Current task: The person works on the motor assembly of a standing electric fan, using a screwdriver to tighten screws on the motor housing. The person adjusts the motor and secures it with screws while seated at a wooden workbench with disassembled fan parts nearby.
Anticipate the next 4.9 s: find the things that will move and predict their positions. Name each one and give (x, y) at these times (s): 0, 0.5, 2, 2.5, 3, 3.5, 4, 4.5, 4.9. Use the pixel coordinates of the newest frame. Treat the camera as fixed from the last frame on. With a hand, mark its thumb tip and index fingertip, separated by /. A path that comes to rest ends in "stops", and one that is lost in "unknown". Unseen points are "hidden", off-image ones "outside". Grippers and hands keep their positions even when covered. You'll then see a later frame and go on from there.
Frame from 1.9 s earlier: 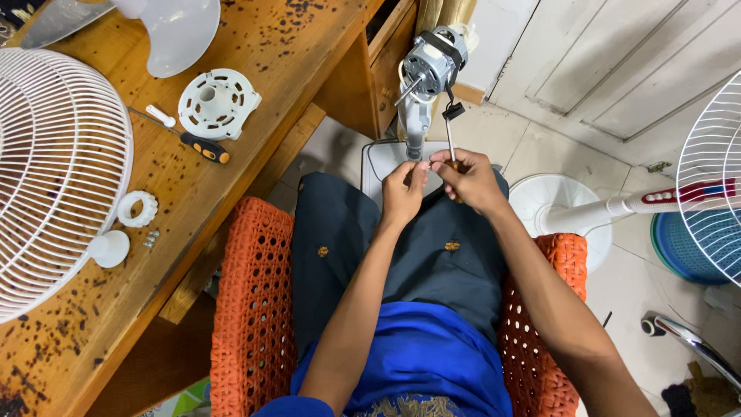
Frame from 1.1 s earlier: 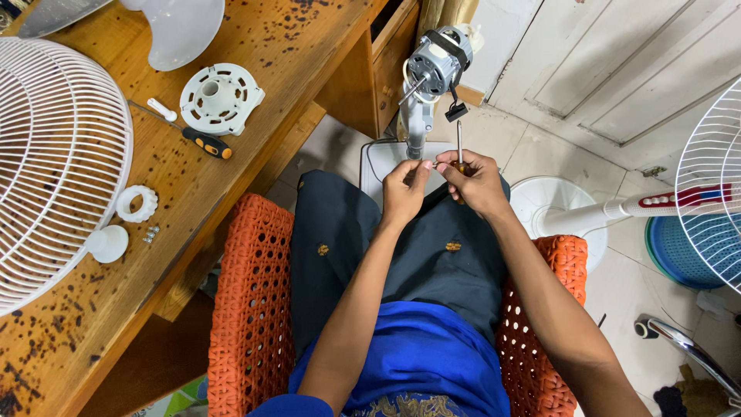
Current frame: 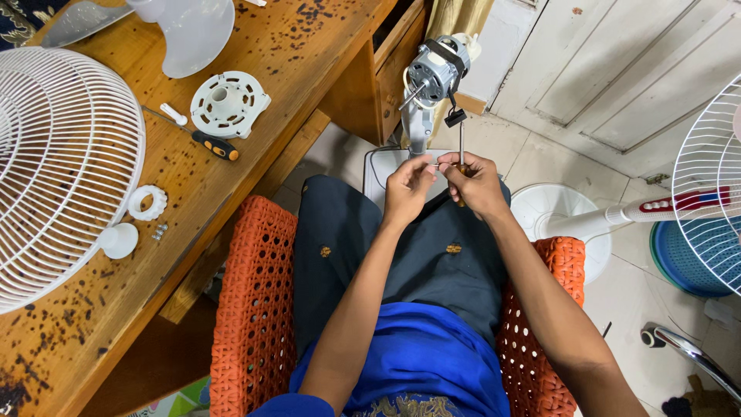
amber-handled screwdriver: (462, 163) (464, 162) (470, 159) (470, 157) (469, 158) (469, 160) (471, 159) (471, 159) (477, 141)
small metal screw: (437, 166) (441, 163) (448, 156) (447, 154) (444, 159) (445, 160) (441, 161) (449, 161) (452, 146)
left hand: (430, 169)/(430, 160) (434, 168)/(436, 159) (442, 154)/(445, 153) (442, 154)/(447, 151) (441, 153)/(443, 155) (442, 153)/(443, 155) (432, 150)/(435, 154) (444, 161)/(447, 162) (447, 138)/(446, 146)
right hand: (444, 167)/(439, 163) (447, 165)/(442, 162) (452, 161)/(448, 157) (451, 161)/(448, 157) (446, 163)/(449, 157) (448, 165)/(448, 159) (448, 164)/(449, 160) (451, 161)/(448, 162) (460, 146)/(455, 144)

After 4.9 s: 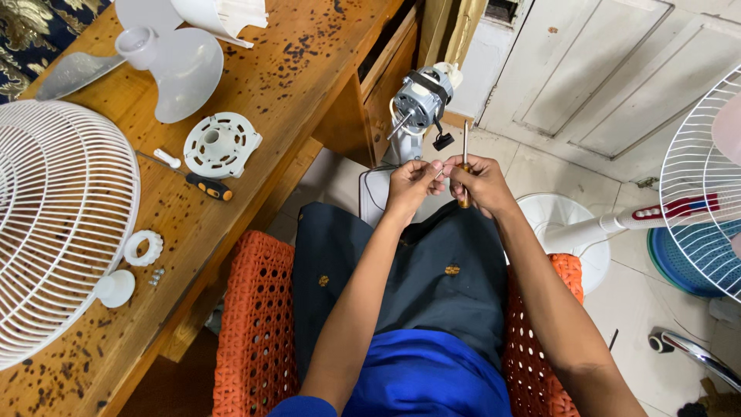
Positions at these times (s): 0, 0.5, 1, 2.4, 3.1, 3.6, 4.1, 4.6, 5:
amber-handled screwdriver: (465, 164) (475, 112) (470, 106) (465, 112) (466, 112) (469, 113) (465, 121) (481, 135) (464, 148)
small metal screw: (441, 170) (451, 113) (451, 107) hidden hidden hidden hidden hidden (438, 152)
left hand: (436, 163)/(436, 169) (416, 123)/(398, 92) (413, 120)/(407, 90) (412, 117)/(408, 87) (413, 117)/(410, 87) (412, 117)/(411, 87) (409, 116)/(406, 87) (411, 134)/(404, 109) (437, 155)/(437, 145)
right hand: (449, 170)/(444, 169) (460, 116)/(456, 116) (457, 115)/(453, 112) (450, 116)/(448, 119) (452, 117)/(450, 120) (453, 115)/(450, 117) (451, 130)/(444, 123) (463, 130)/(461, 134) (445, 149)/(444, 152)

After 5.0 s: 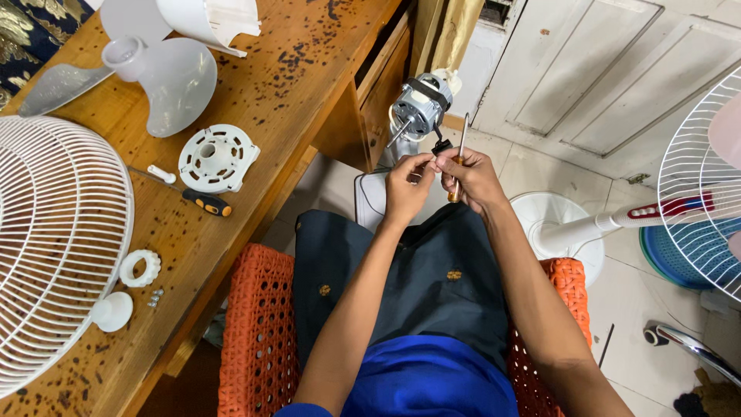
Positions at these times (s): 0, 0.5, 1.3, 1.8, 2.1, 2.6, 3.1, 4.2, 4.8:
amber-handled screwdriver: (460, 158) (458, 167) (455, 145) (472, 133) (478, 138) (464, 141) (464, 127) (447, 148) (434, 154)
standing fan with exposed motor: (423, 104) (423, 104) (423, 104) (423, 104) (423, 104) (423, 104) (416, 111) (407, 115) (407, 116)
black wired capacitor: (442, 146) (442, 146) (445, 153) (446, 158) (457, 163) (437, 149) (428, 153) (428, 153) (418, 164)
left hand: (433, 165)/(433, 156) (435, 172)/(438, 165) (429, 166)/(429, 160) (433, 168)/(434, 166) (430, 170)/(431, 167) (423, 169)/(424, 165) (413, 160)/(415, 154) (376, 125)/(379, 124) (382, 138)/(383, 135)
right hand: (441, 159)/(440, 162) (441, 161)/(441, 175) (434, 144)/(437, 142) (456, 131)/(450, 137) (455, 139)/(456, 144) (445, 140)/(444, 140) (451, 133)/(447, 112) (433, 146)/(428, 144) (422, 154)/(417, 142)

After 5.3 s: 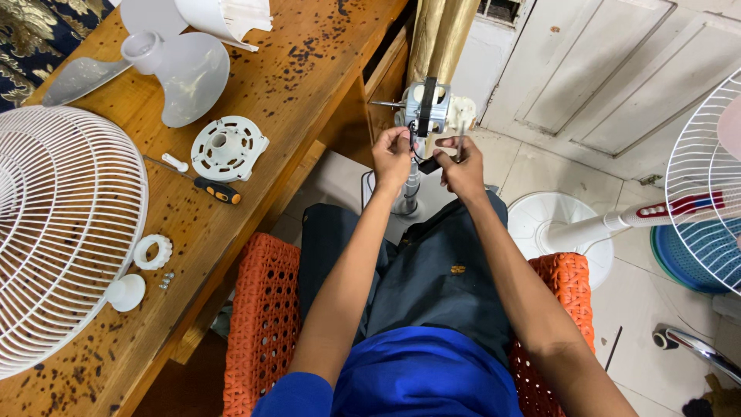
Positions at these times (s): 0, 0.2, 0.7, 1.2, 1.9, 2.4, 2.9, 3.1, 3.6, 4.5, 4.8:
amber-handled screwdriver: (459, 154) (459, 164) (486, 146) (494, 140) (492, 135) (493, 120) (488, 140) (499, 140) (468, 136) (445, 147) (442, 147)
black wired capacitor: (430, 164) (437, 170) (468, 135) (470, 125) (472, 126) (463, 114) (467, 132) (457, 140) (447, 144) (425, 157) (423, 156)
left hand: (408, 133)/(410, 132) (414, 136)/(416, 134) (421, 136)/(422, 133) (425, 137)/(427, 134) (441, 145)/(443, 141) (434, 148)/(434, 144) (429, 152)/(432, 146) (425, 151)/(428, 146) (425, 149)/(430, 142) (408, 143)/(405, 140) (407, 141)/(402, 136)
right hand: (437, 152)/(444, 146) (439, 167)/(433, 158) (463, 141)/(462, 128) (469, 135)/(475, 117) (483, 118)/(472, 110) (469, 105)/(475, 108) (479, 121)/(471, 130) (482, 130)/(481, 137) (449, 133)/(444, 131) (425, 137)/(423, 153) (428, 137)/(423, 154)

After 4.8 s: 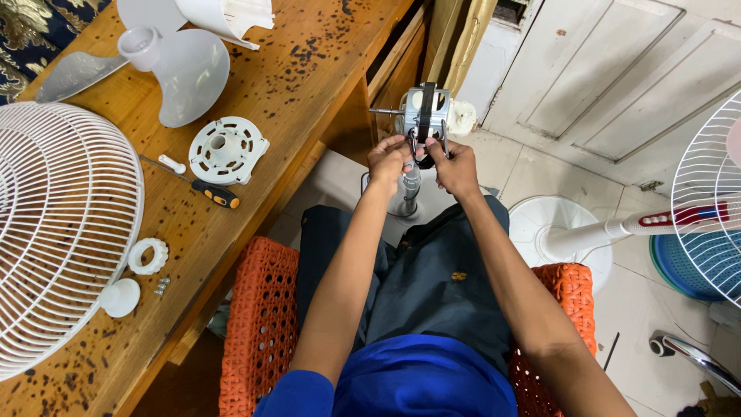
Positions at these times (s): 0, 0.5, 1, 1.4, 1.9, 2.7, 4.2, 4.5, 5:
amber-handled screwdriver: (445, 151) (448, 151) (452, 150) (461, 150) stops
right hand: (430, 140)/(425, 157) (432, 144)/(427, 147) (432, 140)/(425, 149) (438, 140)/(436, 141) (441, 138)/(438, 145) (439, 141)/(436, 143) (444, 141)/(440, 141) stops

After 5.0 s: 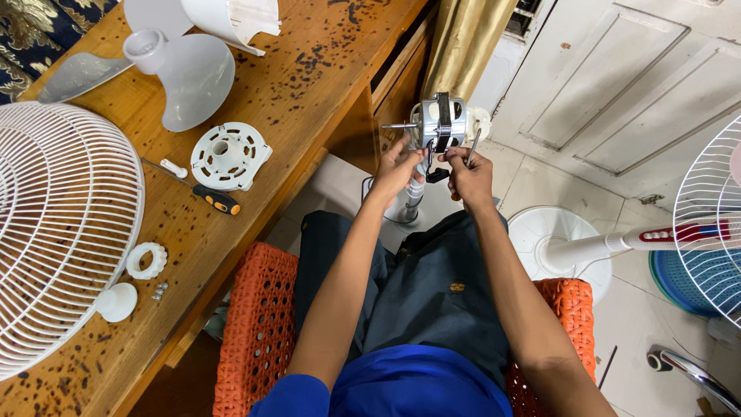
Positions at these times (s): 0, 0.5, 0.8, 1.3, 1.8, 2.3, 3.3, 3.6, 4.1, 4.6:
amber-handled screwdriver: (468, 163) (464, 162) (464, 163) (463, 159) (453, 159) (444, 160) (434, 162) (439, 160) (438, 154) (443, 151)
black wired capacitor: (438, 175) (438, 175) (438, 175) hidden hidden hidden hidden hidden (386, 163) (401, 174)
left hand: (419, 156)/(411, 135) (435, 161)/(416, 137) (427, 160)/(418, 135) (420, 159)/(419, 130) (414, 156)/(417, 126) (409, 157)/(413, 108) (409, 161)/(385, 110) (413, 161)/(383, 111) (410, 160)/(405, 145) (422, 166)/(415, 161)
right hand: (451, 153)/(446, 154) (449, 152)/(442, 155) (447, 154)/(442, 156) (444, 148)/(440, 160) (429, 150)/(438, 157) (426, 148)/(447, 144) (422, 151)/(440, 144) (423, 149)/(443, 146) (424, 148)/(439, 155) (428, 145)/(441, 149)

